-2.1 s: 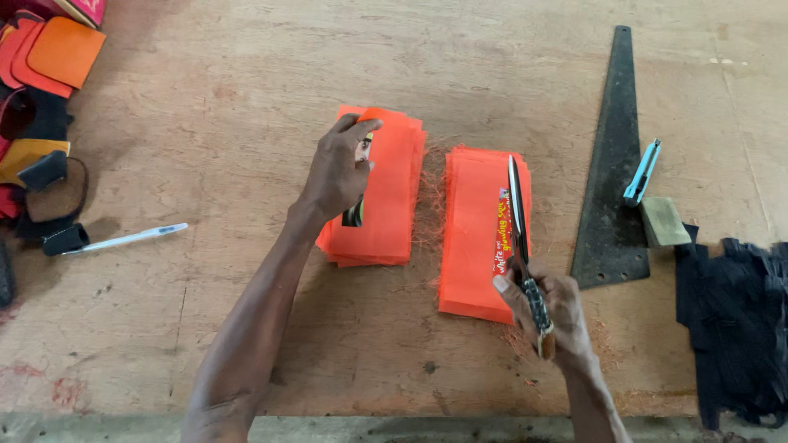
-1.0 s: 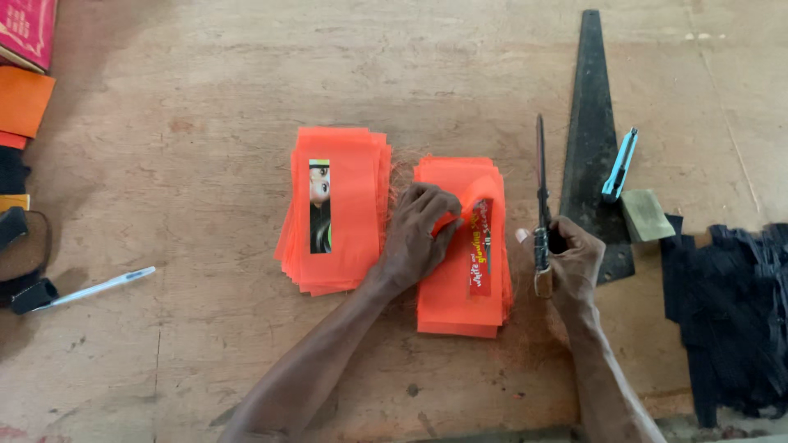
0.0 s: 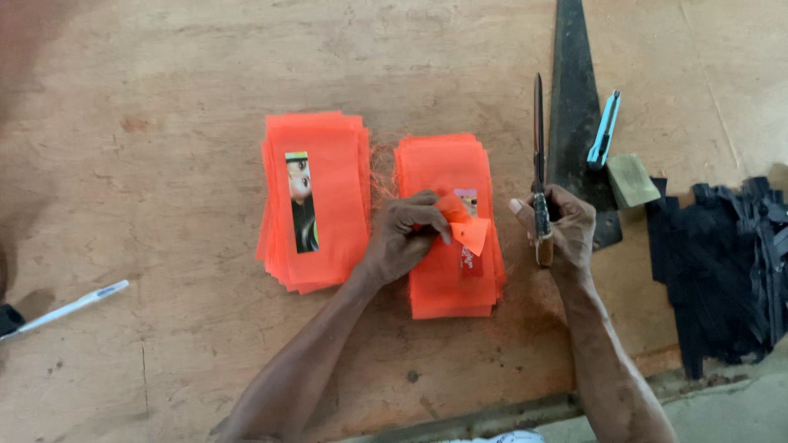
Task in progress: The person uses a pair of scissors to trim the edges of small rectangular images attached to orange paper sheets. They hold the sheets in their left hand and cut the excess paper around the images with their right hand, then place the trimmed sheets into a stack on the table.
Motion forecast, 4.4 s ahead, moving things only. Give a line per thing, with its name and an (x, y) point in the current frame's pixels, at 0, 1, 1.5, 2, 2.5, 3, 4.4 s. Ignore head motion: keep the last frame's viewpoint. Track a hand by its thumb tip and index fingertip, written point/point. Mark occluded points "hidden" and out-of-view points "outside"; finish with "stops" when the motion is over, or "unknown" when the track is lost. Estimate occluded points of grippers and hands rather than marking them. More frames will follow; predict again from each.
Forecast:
large metal scissors: (539, 182) (488, 167) (496, 175) (489, 180) (501, 191) (485, 192) (514, 263)
orange sheet with red text strip: (459, 225) (459, 212) (467, 220) (458, 205) (447, 218) (425, 193) (433, 172)
left hand: (426, 235)/(442, 235) (444, 231)/(455, 217) (446, 232)/(461, 214) (429, 221)/(447, 214) (426, 203)/(449, 197) (431, 166)/(439, 133) (344, 104)/(435, 129)
right hand: (516, 203)/(528, 213) (486, 189)/(496, 183) (488, 198)/(506, 184) (485, 201)/(504, 203) (478, 205)/(496, 190) (475, 211)/(500, 216) (506, 309)/(512, 296)

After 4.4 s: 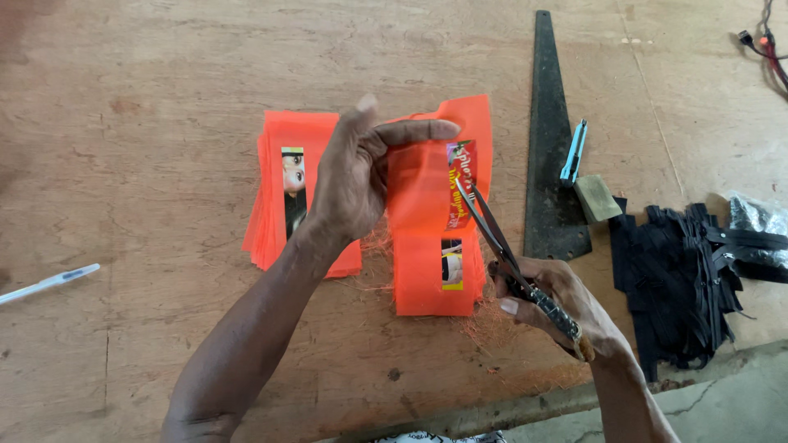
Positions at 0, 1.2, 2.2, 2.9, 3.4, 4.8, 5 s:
large metal scissors: (508, 265) (514, 255) (520, 243) (525, 248) (515, 250) (453, 246) (453, 245)
orange sheet with red text strip: (440, 172) (440, 188) (439, 185) (442, 187) (434, 203) (440, 158) (439, 159)
left hand: (365, 98)/(446, 130) (444, 177)/(457, 142) (445, 182)/(459, 137) (445, 187)/(462, 142) (444, 187)/(464, 148) (437, 160)/(432, 113) (436, 158)/(431, 112)
right hand: (504, 307)/(506, 298) (505, 295)/(512, 287) (514, 279)/(532, 278) (518, 281)/(542, 284) (521, 281)/(535, 287) (431, 273)/(434, 273) (430, 270)/(433, 273)

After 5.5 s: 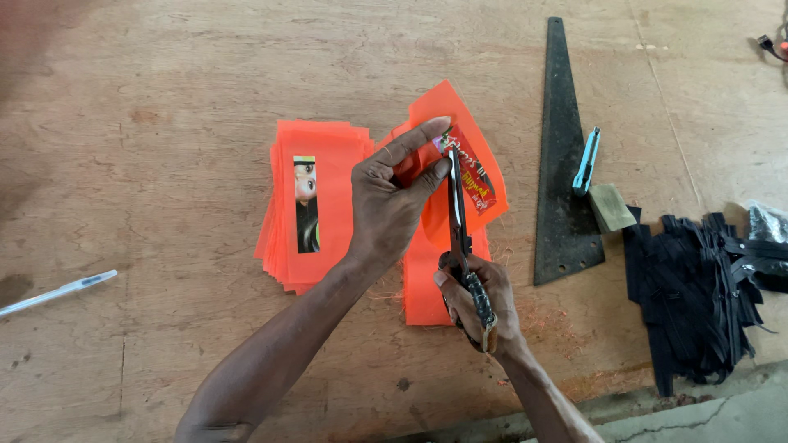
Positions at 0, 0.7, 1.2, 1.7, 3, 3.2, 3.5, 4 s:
large metal scissors: (459, 250) (463, 264) (619, 195) (613, 170) (512, 250) (517, 245) (526, 248) (528, 245)
orange sheet with red text strip: (451, 166) (425, 145) (495, 229) (474, 226) (478, 164) (475, 167) (476, 177) (476, 183)
left hand: (445, 167)/(441, 122) (418, 148)/(404, 100) (411, 150)/(394, 88) (467, 211)/(480, 200) (446, 176)/(453, 135) (446, 176)/(453, 135) (450, 181)/(458, 138) (451, 183)/(462, 141)
right hand: (437, 274)/(439, 279) (432, 299)/(444, 301) (527, 264)/(530, 230) (563, 216)/(566, 206) (503, 288)/(519, 289) (510, 282)/(515, 274) (520, 285)/(537, 285) (523, 280)/(539, 280)

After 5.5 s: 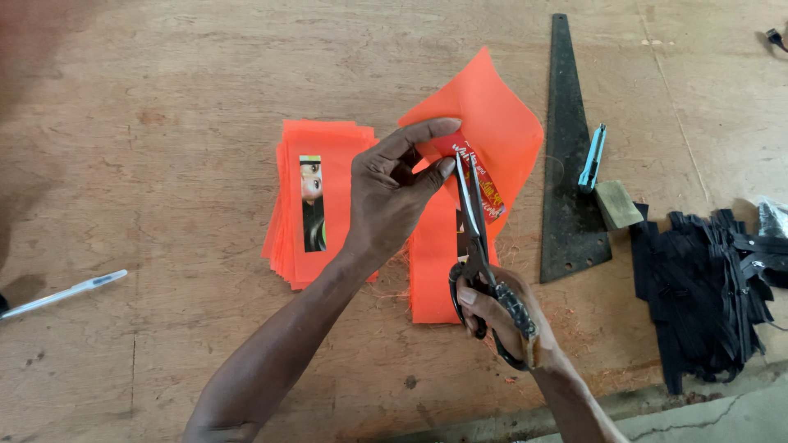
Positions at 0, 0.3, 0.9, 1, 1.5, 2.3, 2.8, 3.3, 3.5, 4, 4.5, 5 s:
large metal scissors: (479, 256) (470, 248) (467, 244) (466, 244) (467, 246) (465, 263) (527, 265) (519, 244) (525, 240) (527, 238) (518, 242) (556, 242)
orange sheet with red text strip: (477, 138) (473, 137) (470, 133) (469, 133) (466, 131) (475, 144) (356, 195) (327, 198) stops
orange sheet with pink and yellow photo strip: (446, 244) (446, 244) (446, 244) (446, 244) (446, 244) (446, 244) (446, 244) (446, 244) (446, 244) (474, 226) (556, 192) hidden
left hand: (450, 166)/(454, 124) (451, 163)/(447, 116) (446, 161)/(445, 118) (447, 161)/(446, 116) (449, 164)/(447, 119) (450, 155)/(453, 115) (353, 171)/(356, 128) (342, 165)/(345, 121) (441, 195)/(436, 165) (431, 199)/(443, 192) (442, 181)/(463, 171) (447, 163)/(447, 132)
right hand: (461, 293)/(467, 301) (451, 280)/(452, 287) (443, 272)/(451, 281) (444, 272)/(451, 280) (444, 272)/(448, 284) (445, 305)/(449, 307) (502, 293)/(503, 303) (501, 265)/(508, 260) (516, 251)/(522, 255) (508, 254)/(529, 268) (512, 264)/(533, 268) (530, 271)/(541, 267)

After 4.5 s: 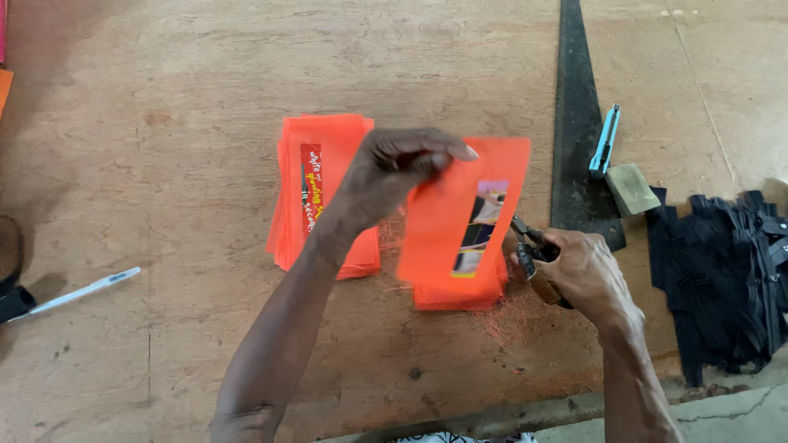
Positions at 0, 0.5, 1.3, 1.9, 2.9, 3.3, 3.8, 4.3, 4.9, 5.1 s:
large metal scissors: (523, 234) (561, 235) (527, 241) (534, 235) (523, 239) (500, 251) (481, 238) (475, 232) stops
orange sheet with pink and yellow photo strip: (465, 212) (432, 157) (425, 197) (424, 189) (414, 212) (439, 157) (451, 157) (443, 148) stops
left hand: (439, 173)/(459, 163) (438, 156)/(436, 123) (448, 160)/(459, 121) (449, 161)/(458, 118) (435, 170)/(464, 138) (438, 143)/(443, 98) (451, 147)/(444, 98) stops
right hand: (517, 258)/(539, 261) (532, 265)/(545, 261) (513, 282)/(530, 278) (523, 274)/(538, 270) (520, 271)/(543, 282) (489, 298)/(495, 296) (458, 271)/(461, 268) (450, 260)/(456, 264) (447, 261)/(452, 267) (447, 258)/(451, 270)

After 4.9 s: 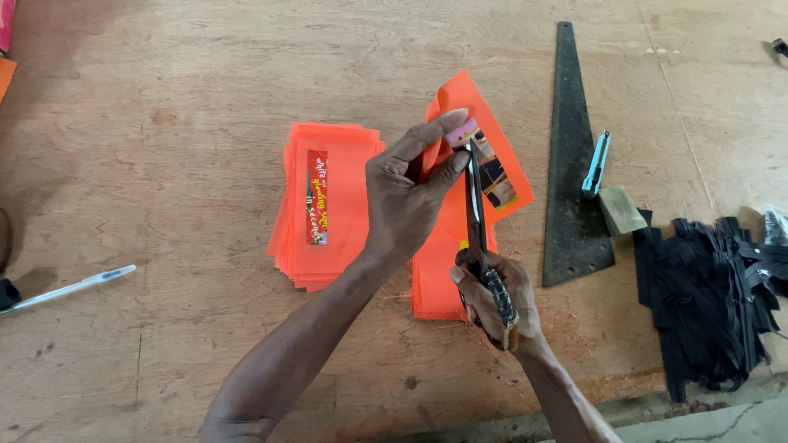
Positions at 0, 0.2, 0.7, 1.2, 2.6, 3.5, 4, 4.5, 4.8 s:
large metal scissors: (477, 244) (475, 243) (534, 228) (608, 201) (517, 253) (525, 245) (519, 251) (489, 258) (478, 249)
orange sheet with pink and yellow photo strip: (475, 155) (475, 154) (457, 160) (499, 239) (488, 181) (488, 180) (478, 192) (488, 139) (482, 133)
left hand: (465, 159)/(460, 113) (463, 160)/(460, 116) (419, 126)/(411, 112) (483, 187)/(472, 155) (462, 177)/(474, 132) (460, 176)/(473, 132) (454, 178)/(476, 145) (459, 166)/(465, 123) (460, 159)/(464, 120)
right hand: (452, 270)/(456, 277) (451, 268)/(455, 280) (489, 267)/(493, 244) (541, 267)/(557, 210) (511, 291)/(516, 293) (517, 281)/(534, 282) (519, 286)/(536, 292) (476, 297)/(478, 304) (456, 282)/(459, 289)

